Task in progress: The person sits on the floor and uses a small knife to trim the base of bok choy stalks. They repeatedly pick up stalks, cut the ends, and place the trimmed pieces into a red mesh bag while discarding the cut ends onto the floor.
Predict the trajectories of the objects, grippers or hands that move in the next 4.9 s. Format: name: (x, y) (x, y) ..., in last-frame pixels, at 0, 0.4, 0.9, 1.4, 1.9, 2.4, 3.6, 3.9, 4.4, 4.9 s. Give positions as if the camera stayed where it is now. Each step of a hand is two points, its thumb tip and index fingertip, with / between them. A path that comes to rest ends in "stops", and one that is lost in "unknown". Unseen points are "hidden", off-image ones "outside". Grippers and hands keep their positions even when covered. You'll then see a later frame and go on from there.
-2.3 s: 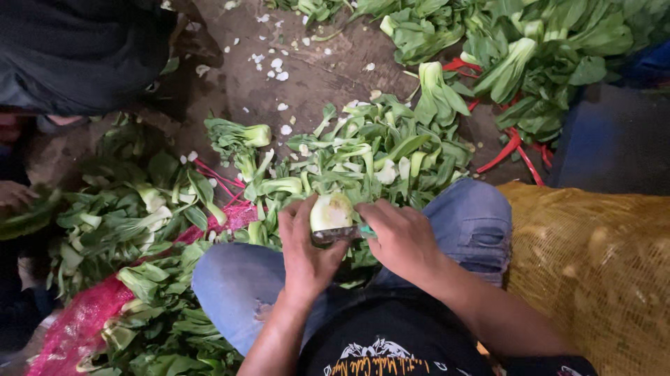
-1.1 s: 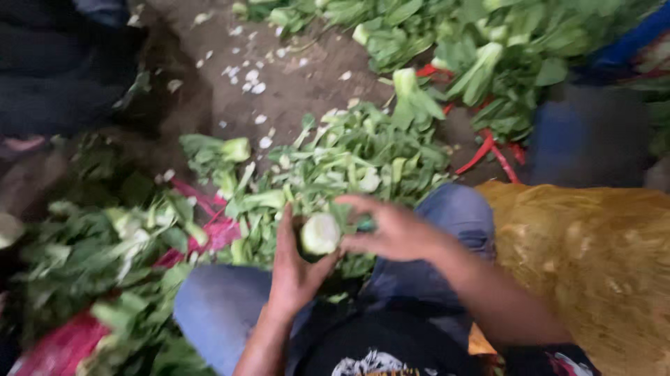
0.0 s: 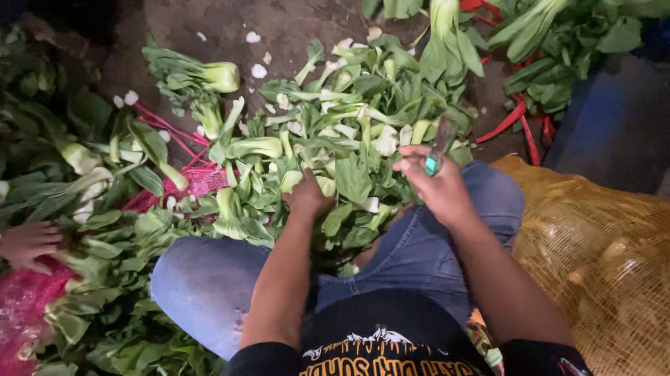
small knife with teal handle: (435, 157) (384, 205) (366, 244) (367, 256) (416, 198) (379, 235) (401, 206) (432, 203) (385, 203) (371, 226)
large bok choy with thick bulb: (308, 186) (304, 182) (320, 213) (321, 225) (313, 242) (328, 200) (359, 177) (380, 180) (340, 163) (336, 183)
left hand: (336, 202)/(304, 170) (326, 219)/(288, 182) (351, 259)/(323, 225) (344, 273)/(323, 240) (344, 283)/(311, 243) (354, 256)/(335, 207) (339, 218)/(353, 187) (328, 166)/(347, 156) (366, 216)/(355, 173) (362, 244)/(328, 195)
right hand: (407, 165)/(403, 153) (383, 207)/(374, 188) (383, 244)/(374, 216) (383, 250)/(375, 233) (415, 203)/(413, 192) (351, 255)/(356, 202) (396, 222)/(386, 181) (410, 230)/(404, 190) (363, 222)/(362, 187) (392, 228)/(376, 198)

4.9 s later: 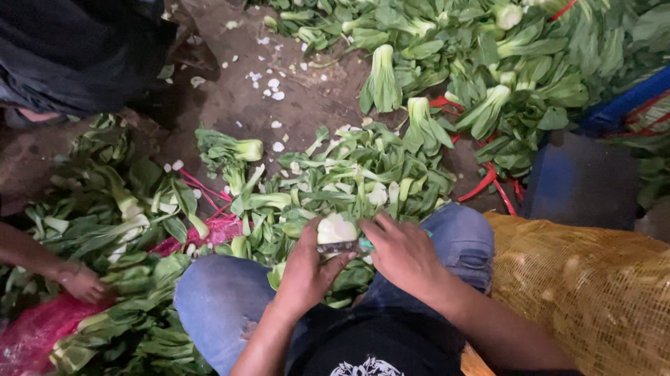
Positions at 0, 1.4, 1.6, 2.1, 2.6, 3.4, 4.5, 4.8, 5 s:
small knife with teal handle: (359, 245) (358, 240) (364, 237) (458, 154) (410, 197) (356, 244) (351, 250) (352, 254) (355, 238)
large bok choy with thick bulb: (336, 234) (320, 248) (324, 248) (493, 66) (479, 47) stops
slender bok choy: (269, 201) (269, 201) (269, 201) (269, 201) (284, 208) (324, 228) (321, 255) (334, 258) (342, 242)
left hand: (351, 256)/(325, 216) (335, 262)/(314, 224) (340, 259)/(316, 218) (280, 209)/(262, 184) (284, 205)/(282, 187) (322, 248)/(310, 216) (333, 269)/(309, 245) (333, 274)/(320, 241) (298, 251)/(285, 231)
right hand: (376, 248)/(362, 221) (343, 249)/(350, 244) (354, 254)/(348, 220) (482, 95)/(473, 101) (394, 200)/(396, 192) (367, 247)/(355, 219) (334, 271)/(330, 232) (336, 272)/(327, 234) (355, 262)/(350, 238)

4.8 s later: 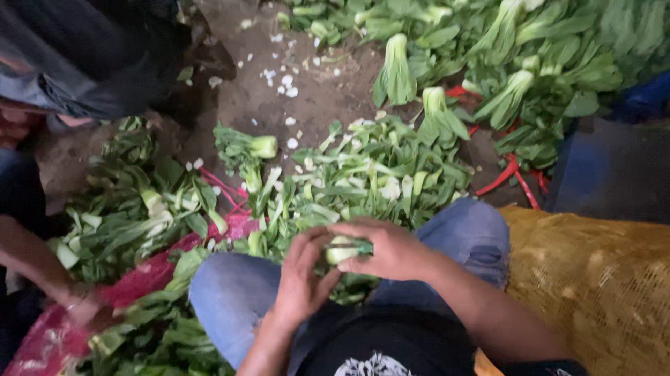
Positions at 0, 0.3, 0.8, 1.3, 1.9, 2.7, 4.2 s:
small knife with teal handle: (360, 249) (366, 232) (380, 205) (392, 183) (375, 179) (341, 255) (344, 237)
slender bok choy: (341, 252) (352, 236) hidden hidden hidden hidden hidden
small leafy bok choy: (251, 176) (251, 176) (251, 176) (254, 182) (252, 133) (313, 245) (319, 232)
left hand: (340, 268)/(327, 235) (308, 246)/(295, 225) (250, 192)/(240, 191) (264, 191)/(243, 188) (257, 147)/(230, 128) (332, 262)/(303, 234) (322, 233)/(315, 227)
right hand: (344, 266)/(335, 229) (365, 256)/(361, 233) unknown

